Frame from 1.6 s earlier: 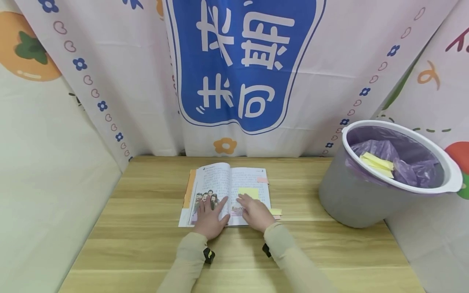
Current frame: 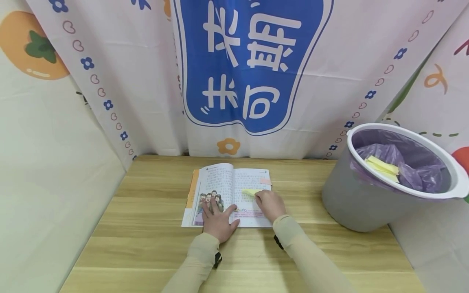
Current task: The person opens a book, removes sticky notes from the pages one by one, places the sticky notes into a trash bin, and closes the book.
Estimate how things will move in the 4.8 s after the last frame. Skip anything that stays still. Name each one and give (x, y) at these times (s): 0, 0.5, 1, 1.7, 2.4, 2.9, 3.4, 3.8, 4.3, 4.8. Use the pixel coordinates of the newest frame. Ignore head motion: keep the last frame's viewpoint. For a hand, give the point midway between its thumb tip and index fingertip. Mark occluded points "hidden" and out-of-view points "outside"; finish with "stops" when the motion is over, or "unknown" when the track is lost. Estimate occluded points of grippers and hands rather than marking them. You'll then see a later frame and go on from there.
yellow square sticky note: (251, 193) (254, 188) (268, 174) (338, 134) (375, 145) hidden hidden hidden hidden hidden
right hand: (249, 197) (253, 189) (267, 176) (345, 143) (384, 150) (385, 154) (382, 152) (340, 154) (282, 176) (266, 183)

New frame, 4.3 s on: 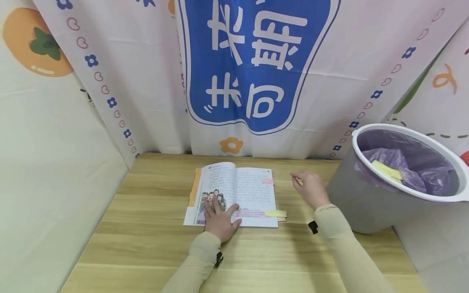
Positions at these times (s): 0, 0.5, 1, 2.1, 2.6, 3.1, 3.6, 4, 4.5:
pink sticky strip: (268, 181) (268, 181) (267, 181) (277, 178) (287, 165) (322, 141) (390, 133) (404, 135) (402, 146)
right hand: (285, 176) (269, 183) (265, 183) (275, 175) (288, 162) (328, 137) (394, 125) (406, 134) (404, 150)

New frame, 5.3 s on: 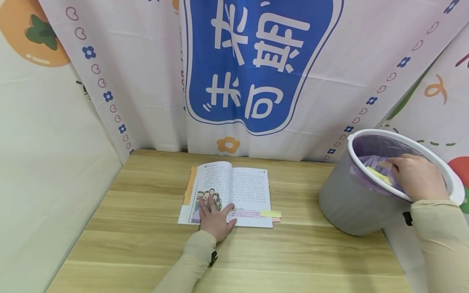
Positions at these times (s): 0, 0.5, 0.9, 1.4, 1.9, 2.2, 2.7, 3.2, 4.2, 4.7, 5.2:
yellow sticky strip: (270, 214) (270, 214) (270, 214) (270, 214) (270, 214) (266, 212) (266, 212) (267, 212) (330, 157) (388, 151) (386, 176)
right hand: (383, 163) (388, 154) (349, 161) (288, 199) (266, 215) (262, 214) (264, 214) (266, 213) (331, 162) (390, 156) (383, 164)

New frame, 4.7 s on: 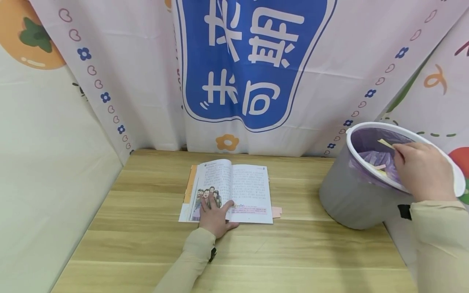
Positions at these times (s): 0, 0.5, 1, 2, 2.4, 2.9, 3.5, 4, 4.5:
yellow sticky strip: (386, 144) (385, 170) stops
left hand: (230, 211) (230, 212) (230, 212) (231, 211) (228, 208) (204, 209) (175, 194) (214, 195) (224, 200)
right hand: (388, 149) (381, 158) (350, 167) (264, 209) (245, 198) (219, 200) (204, 210) (209, 213) (219, 215)

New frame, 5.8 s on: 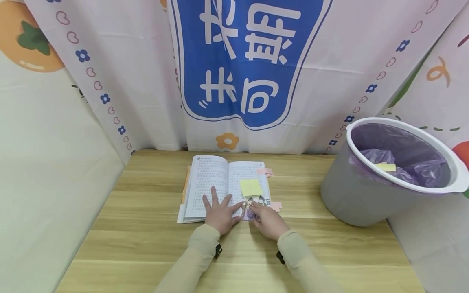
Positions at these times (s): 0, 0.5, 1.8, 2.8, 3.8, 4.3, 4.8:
yellow square sticky note: (251, 188) (251, 188) (247, 189) (247, 187) (248, 185) (248, 184) (254, 178)
right hand: (244, 212) (257, 200) (252, 194) (242, 192) (246, 190) (248, 185) (255, 179)

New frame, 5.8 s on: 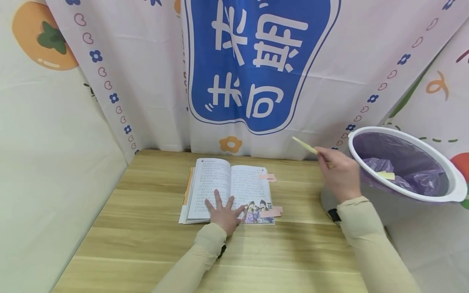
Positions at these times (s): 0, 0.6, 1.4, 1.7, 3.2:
yellow square sticky note: (306, 146) (378, 140) (389, 159) (383, 171) (383, 171)
right hand: (311, 151) (386, 147) (392, 164) (389, 162) (291, 205)

